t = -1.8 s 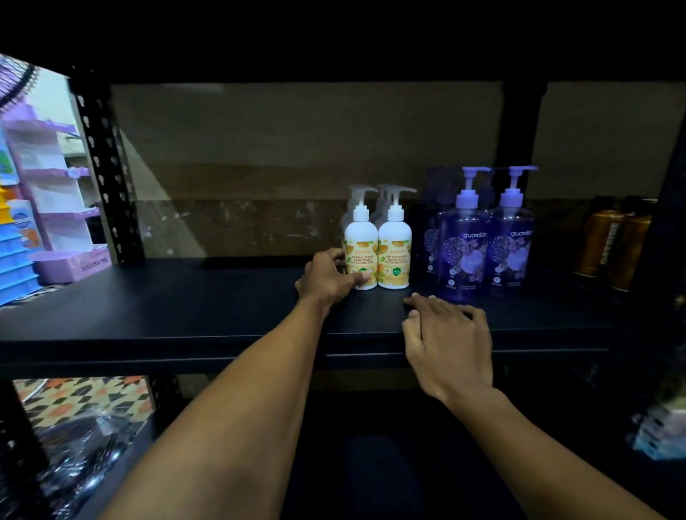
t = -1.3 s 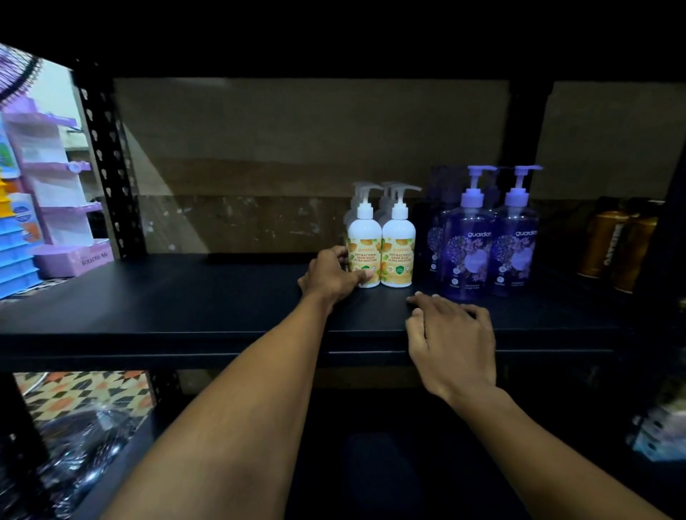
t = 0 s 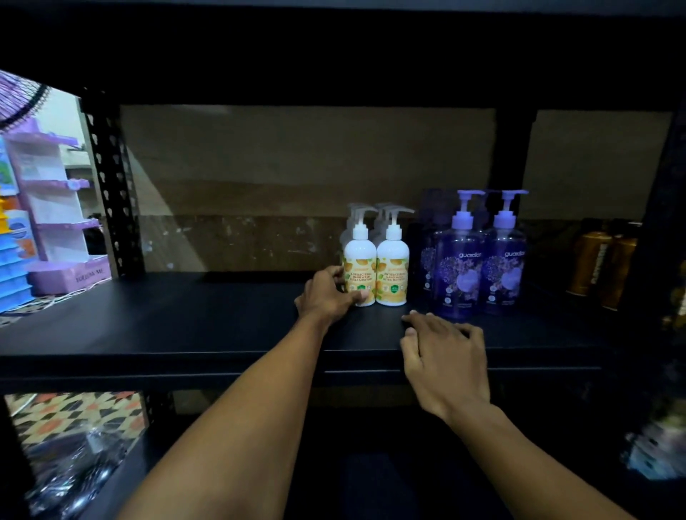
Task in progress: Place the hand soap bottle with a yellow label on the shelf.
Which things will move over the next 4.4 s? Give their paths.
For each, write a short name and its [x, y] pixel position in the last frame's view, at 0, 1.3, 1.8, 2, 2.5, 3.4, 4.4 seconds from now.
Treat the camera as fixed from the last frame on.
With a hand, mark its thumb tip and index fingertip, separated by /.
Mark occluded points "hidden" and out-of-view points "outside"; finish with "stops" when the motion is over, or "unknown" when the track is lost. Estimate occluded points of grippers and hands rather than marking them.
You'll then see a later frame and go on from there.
white pump soap bottle with yellow label: hidden outside outside outside outside [336, 301] [340, 298]
white pump soap bottle with yellow label: hidden outside outside outside outside [407, 293] [406, 290]
left hand: [369, 295]/[345, 269] outside outside outside outside [365, 288]/[338, 274] [369, 283]/[341, 270]
right hand: [412, 329]/[406, 319] outside outside outside outside [394, 303]/[421, 275] [394, 319]/[411, 295]

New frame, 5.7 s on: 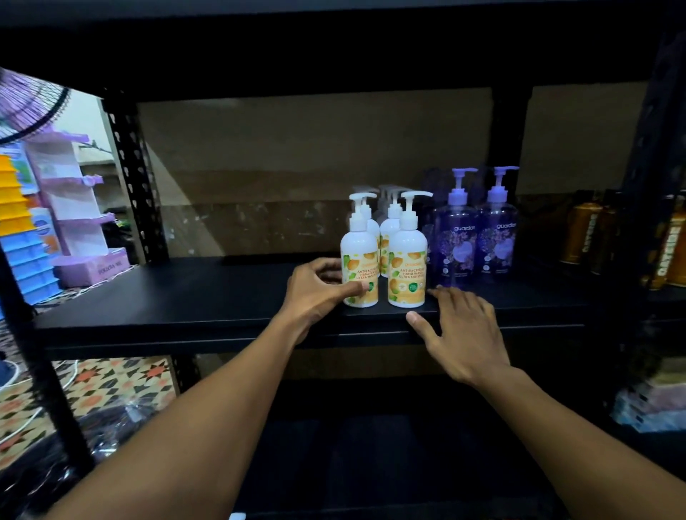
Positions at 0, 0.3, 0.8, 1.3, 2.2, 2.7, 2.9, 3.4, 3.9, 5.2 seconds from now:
white pump soap bottle with yellow label: [360, 263] [362, 263] [364, 262] [365, 263] [365, 263] [364, 263] [365, 263] [367, 255] [367, 252] [371, 245]
white pump soap bottle with yellow label: [407, 263] [407, 263] [407, 263] [408, 263] [402, 252] stops
left hand: [366, 287]/[349, 267] [372, 292]/[353, 267] [373, 290]/[355, 269] [375, 288]/[358, 268] [376, 288]/[359, 267] [377, 290]/[358, 269] [376, 293]/[356, 268] [381, 277]/[351, 258] [376, 271]/[352, 255] [385, 389]/[369, 352]
right hand: [412, 310]/[433, 289] [412, 311]/[433, 289] [412, 309]/[434, 286] [399, 288]/[428, 260] [393, 273]/[411, 259] [394, 272]/[410, 264] [403, 283]/[428, 254] [415, 298]/[423, 294] [416, 299]/[425, 296] [433, 402]/[432, 355]

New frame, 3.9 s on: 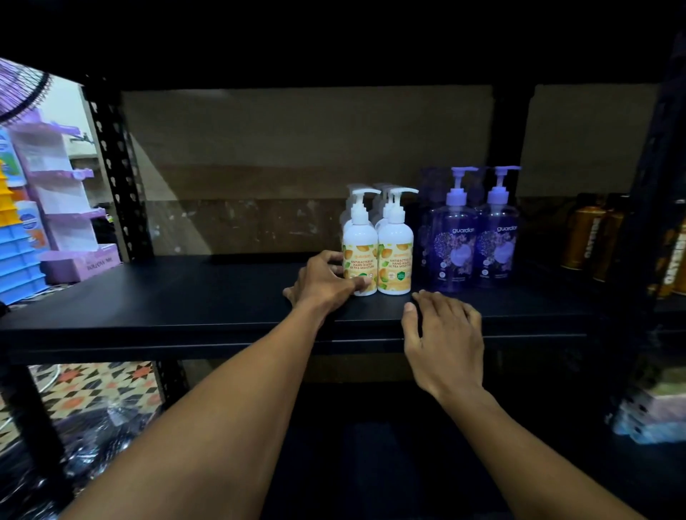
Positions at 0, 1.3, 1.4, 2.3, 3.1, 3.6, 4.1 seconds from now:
white pump soap bottle with yellow label: hidden outside outside outside [403, 285] [392, 272] [391, 268]
left hand: [369, 274]/[344, 257] [376, 404]/[359, 363] [385, 481]/[368, 439] outside [440, 274]/[383, 264] [432, 264]/[373, 251] [414, 299]/[365, 258]
right hand: [411, 305]/[420, 301] [428, 417]/[427, 366] [439, 480]/[435, 423] outside [441, 303]/[441, 298] [435, 308]/[440, 295] [433, 311]/[439, 297]

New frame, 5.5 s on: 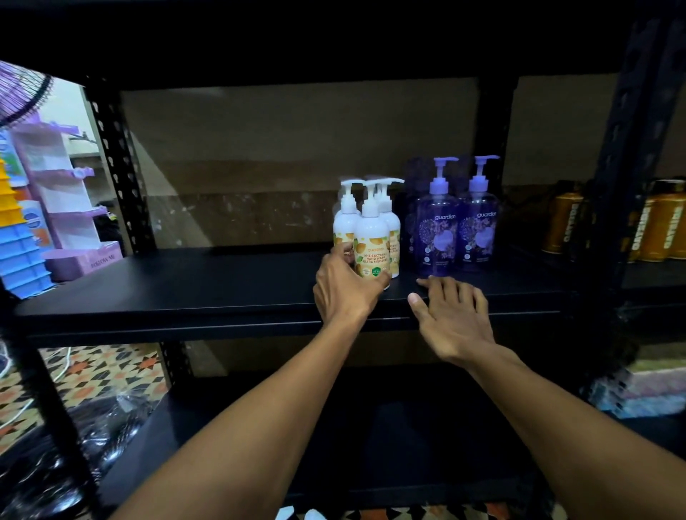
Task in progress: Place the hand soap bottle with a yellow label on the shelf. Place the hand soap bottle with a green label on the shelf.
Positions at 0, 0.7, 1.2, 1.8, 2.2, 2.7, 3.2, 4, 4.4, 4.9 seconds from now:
white pump soap bottle with green label: hidden hidden hidden outside outside outside outside [189, 252] [196, 251] [189, 249]
white pump soap bottle with green label: outside outside outside outside outside outside outside [292, 254] stops
left hand: [387, 270]/[351, 243] [385, 272]/[350, 249] [384, 285]/[347, 251] outside outside outside outside [220, 259]/[209, 223] [227, 254]/[213, 222] [222, 250]/[208, 221]
right hand: [414, 293]/[426, 280] [413, 293]/[427, 280] [412, 296]/[422, 278] outside outside outside outside [269, 257]/[295, 230] [266, 274]/[301, 245] [262, 276]/[304, 250]

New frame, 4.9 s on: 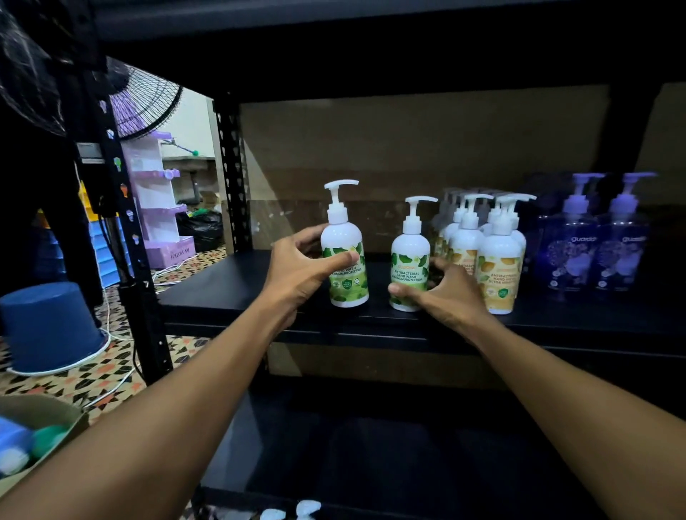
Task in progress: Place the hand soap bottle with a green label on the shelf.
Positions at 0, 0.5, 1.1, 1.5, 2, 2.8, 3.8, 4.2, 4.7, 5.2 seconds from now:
white pump soap bottle with green label: [344, 259] [352, 264] [361, 267] [358, 266] [360, 266] [361, 267] [365, 263] [364, 264] [364, 264] [370, 256]
white pump soap bottle with green label: [409, 267] [406, 267] [406, 267] [406, 267] [406, 267] [404, 265] [408, 232] [408, 233] [403, 238] [403, 238]
left hand: [355, 259]/[342, 231] [365, 265]/[348, 234] [386, 270]/[350, 240] [371, 291]/[347, 259] [370, 286]/[345, 259] [370, 287]/[348, 261] [368, 282]/[359, 267] [372, 281]/[359, 268] [367, 281]/[358, 259] [378, 266]/[362, 243]
right hand: [387, 288]/[418, 264] [402, 304]/[427, 298] [401, 306]/[429, 299] [402, 306]/[429, 299] [402, 304]/[428, 298] [385, 287]/[410, 275] [394, 251]/[414, 250] [394, 252]/[413, 252] [388, 280]/[404, 266] [390, 285]/[392, 275]

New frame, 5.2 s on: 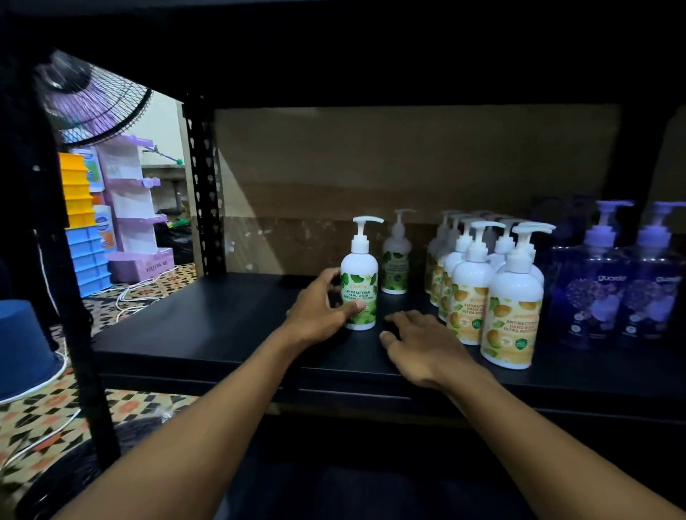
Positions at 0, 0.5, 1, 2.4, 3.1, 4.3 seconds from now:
white pump soap bottle with green label: [359, 286] [363, 258] [365, 256] [365, 262] [365, 262] hidden
left hand: [368, 303]/[350, 273] [369, 271]/[351, 275] [368, 269]/[355, 270] [368, 329]/[357, 291] outside outside
right hand: [382, 326]/[385, 312] [381, 327]/[386, 310] [378, 328]/[384, 311] [404, 358]/[402, 335] outside outside

